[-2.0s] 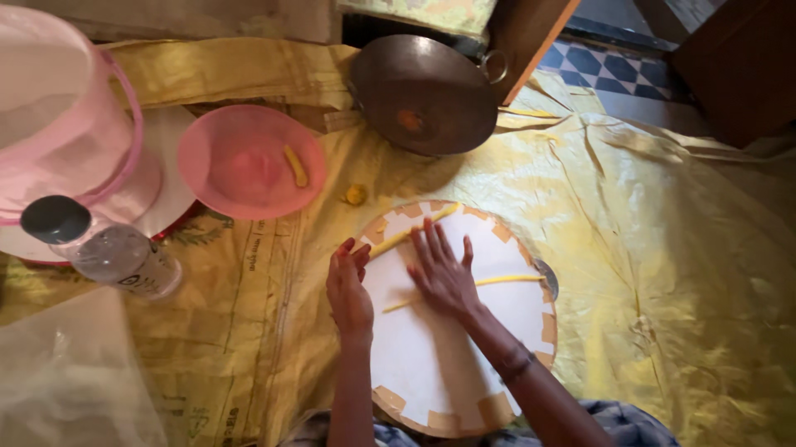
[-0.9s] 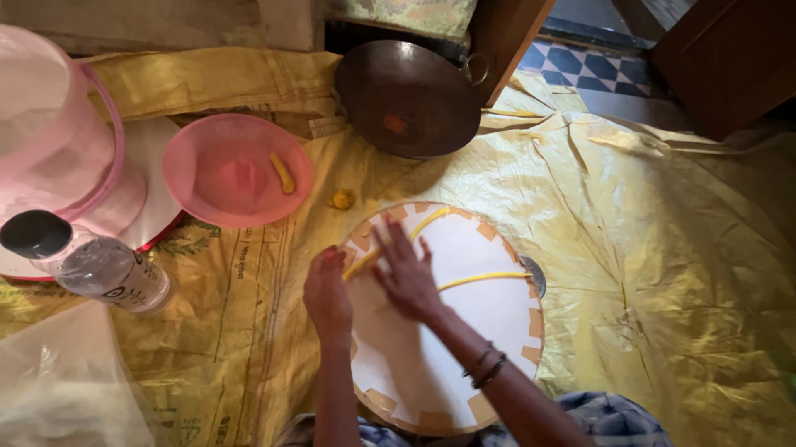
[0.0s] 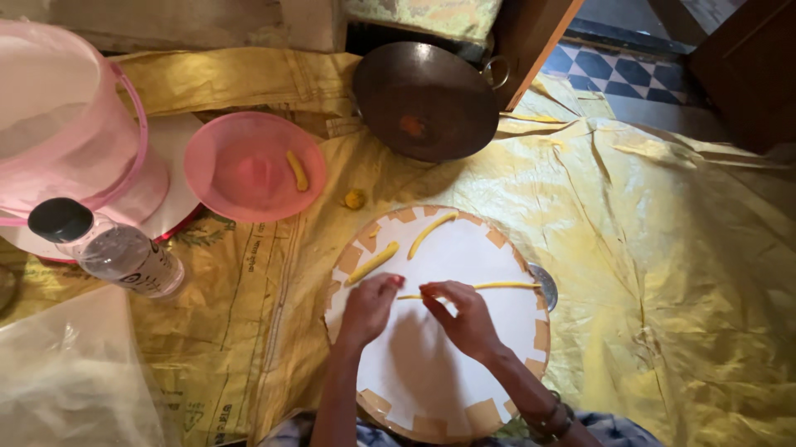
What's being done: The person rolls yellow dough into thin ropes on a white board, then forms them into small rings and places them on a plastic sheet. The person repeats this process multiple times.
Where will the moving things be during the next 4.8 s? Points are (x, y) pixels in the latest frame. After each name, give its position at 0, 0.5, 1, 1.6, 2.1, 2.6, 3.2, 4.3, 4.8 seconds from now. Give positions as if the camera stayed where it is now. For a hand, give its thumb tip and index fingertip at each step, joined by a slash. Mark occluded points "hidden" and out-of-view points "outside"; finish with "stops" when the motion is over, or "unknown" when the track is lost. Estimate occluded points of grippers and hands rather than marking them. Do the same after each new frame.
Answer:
long thin yellow dough rope: (475, 287) (500, 289) (512, 283) (497, 280) (501, 279) (502, 280) (498, 280) stops
small yellow dough ring: hidden hidden hidden hidden hidden hidden (436, 299) (415, 267) (418, 269)
left hand: (396, 281)/(400, 281) (429, 302)/(432, 309) (431, 283)/(431, 288) (436, 292)/(438, 294) (433, 293)/(439, 283) (436, 307)/(447, 296) (432, 311)/(430, 303) (420, 282)/(418, 275) (420, 281)/(420, 275)
right hand: (426, 303)/(425, 293) (454, 302)/(443, 289) (438, 300)/(436, 283) (426, 311)/(424, 294) (442, 309)/(430, 304) (448, 317)/(433, 320) (448, 314)/(439, 316) (452, 307)/(442, 309) (450, 307)/(439, 308)

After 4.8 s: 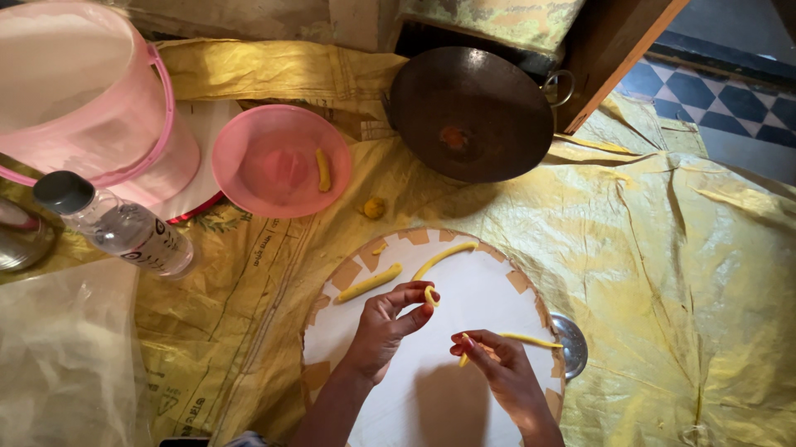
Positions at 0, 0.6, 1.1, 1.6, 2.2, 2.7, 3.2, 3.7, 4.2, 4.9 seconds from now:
long thin yellow dough rope: (510, 337) (509, 337) (506, 337) (502, 341) (502, 341) (480, 345) (498, 341) (502, 339) (478, 325) (455, 341)
small yellow dough ring: (430, 297) (427, 304) (430, 296) (453, 330) (487, 287) stops
left hand: (431, 311)/(433, 304) (415, 297)/(431, 302) (415, 293)/(430, 302) (449, 346)/(447, 336) (432, 335)/(433, 316) (422, 326)/(422, 309) (439, 341)/(442, 342) (443, 334)/(450, 338) (433, 319)/(450, 316) (440, 322)/(452, 327)
right hand: (464, 344)/(453, 342) (463, 346)/(452, 342) (448, 352)/(441, 337) (468, 334)/(441, 323) (498, 322)/(525, 279) (452, 378)/(448, 365) (474, 346)/(472, 338) (476, 342)/(468, 326) (468, 345)/(463, 325) (447, 353)/(435, 346)

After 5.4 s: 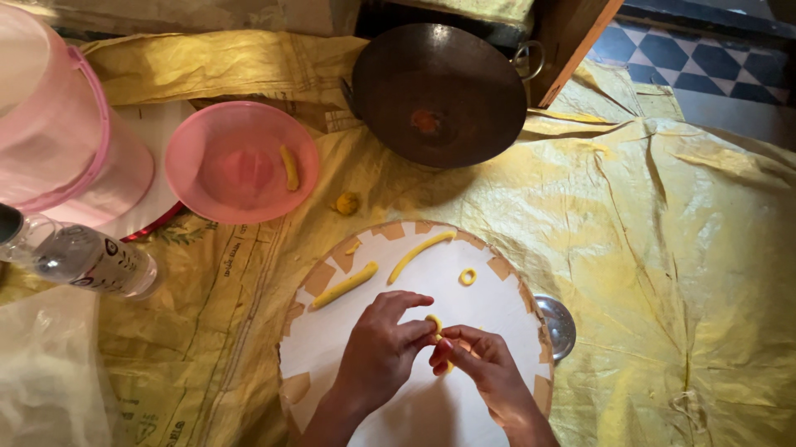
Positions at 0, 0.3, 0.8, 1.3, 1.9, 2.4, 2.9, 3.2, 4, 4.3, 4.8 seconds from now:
long thin yellow dough rope: (446, 365) (444, 353) (455, 362) (436, 364) (416, 348) stops
small yellow dough ring: (433, 324) (434, 332) (419, 296) (402, 281) (384, 288) (323, 364) (254, 402) (225, 418) (236, 412) (239, 410) outside
left hand: (430, 339)/(430, 331) (423, 341)/(425, 335) (413, 300)/(427, 297) (382, 287)/(403, 287) (388, 303)/(392, 293) (324, 372)/(329, 364) outside outside outside outside outside
right hand: (444, 343)/(430, 342) (438, 351)/(432, 350) (455, 331)/(444, 330) (422, 343)/(423, 318) (469, 335)/(467, 321) (442, 333)/(431, 315) (283, 362)/(259, 376) (255, 369)/(232, 380) (227, 404)/(206, 415) (235, 401)/(233, 399) outside/(159, 440)

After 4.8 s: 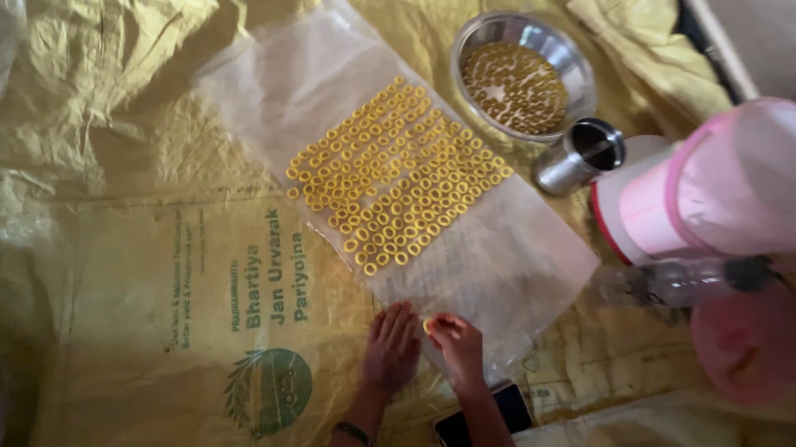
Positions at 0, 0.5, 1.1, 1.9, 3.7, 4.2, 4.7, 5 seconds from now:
small yellow dough ring: hidden hidden hidden hidden outside (456, 300) (366, 283) (365, 279)
small yellow dough ring: (429, 327) (393, 280) (392, 273) (379, 264) stops
left hand: (419, 334)/(416, 307) (421, 356)/(412, 325) stops
right hand: (429, 318)/(431, 312) (395, 278)/(401, 273) (402, 274)/(404, 267) (397, 281)/(399, 269) outside (463, 299)/(462, 293) (366, 273)/(369, 268) (369, 271)/(372, 267)

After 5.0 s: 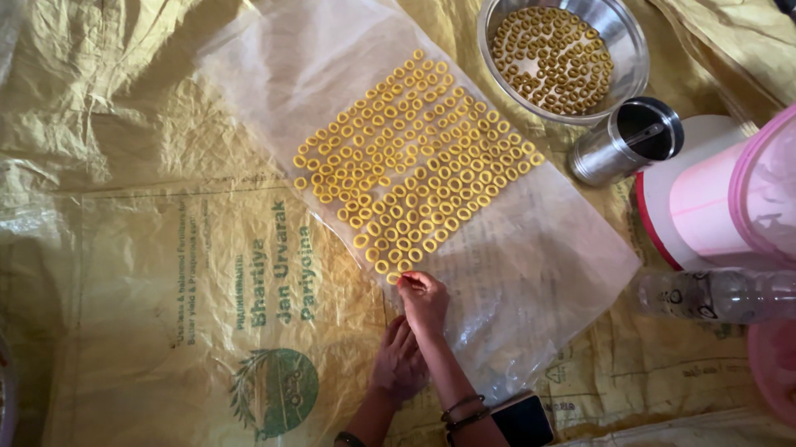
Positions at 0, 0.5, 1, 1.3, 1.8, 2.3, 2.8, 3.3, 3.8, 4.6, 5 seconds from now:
left hand: (432, 354)/(434, 327) (432, 355)/(435, 327) (432, 340)/(435, 318) (429, 329)/(434, 309) (474, 307)/(472, 282) outside outside outside outside outside outside
right hand: (397, 269)/(400, 264) (401, 271)/(402, 269) (488, 287)/(483, 294) outside outside outside outside outside outside outside outside

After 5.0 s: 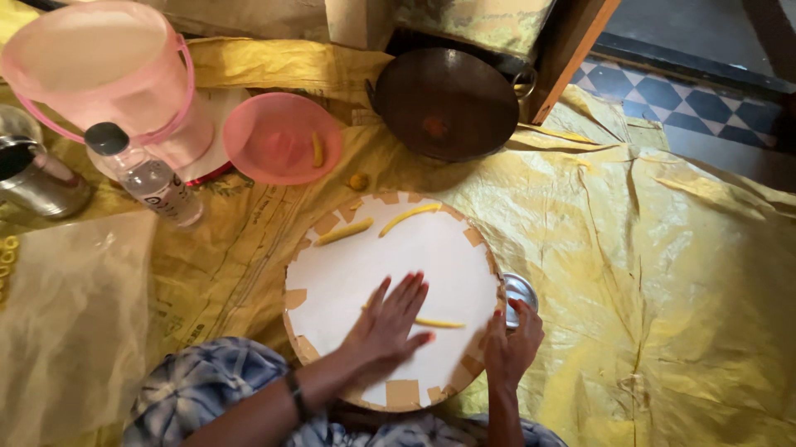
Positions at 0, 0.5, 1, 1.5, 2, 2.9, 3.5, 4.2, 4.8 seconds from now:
long thin yellow dough rope: (417, 322) (419, 281) (413, 306) (415, 289) (417, 284) (416, 270) (418, 318) (413, 276) (414, 290)
left hand: (433, 334)/(425, 281) (442, 254)/(431, 213) (471, 323)/(456, 270) (475, 279)/(454, 235) (481, 276)/(458, 234) (468, 232)/(443, 193) (438, 336)/(427, 281) (472, 266)/(449, 223) (472, 308)/(453, 261)

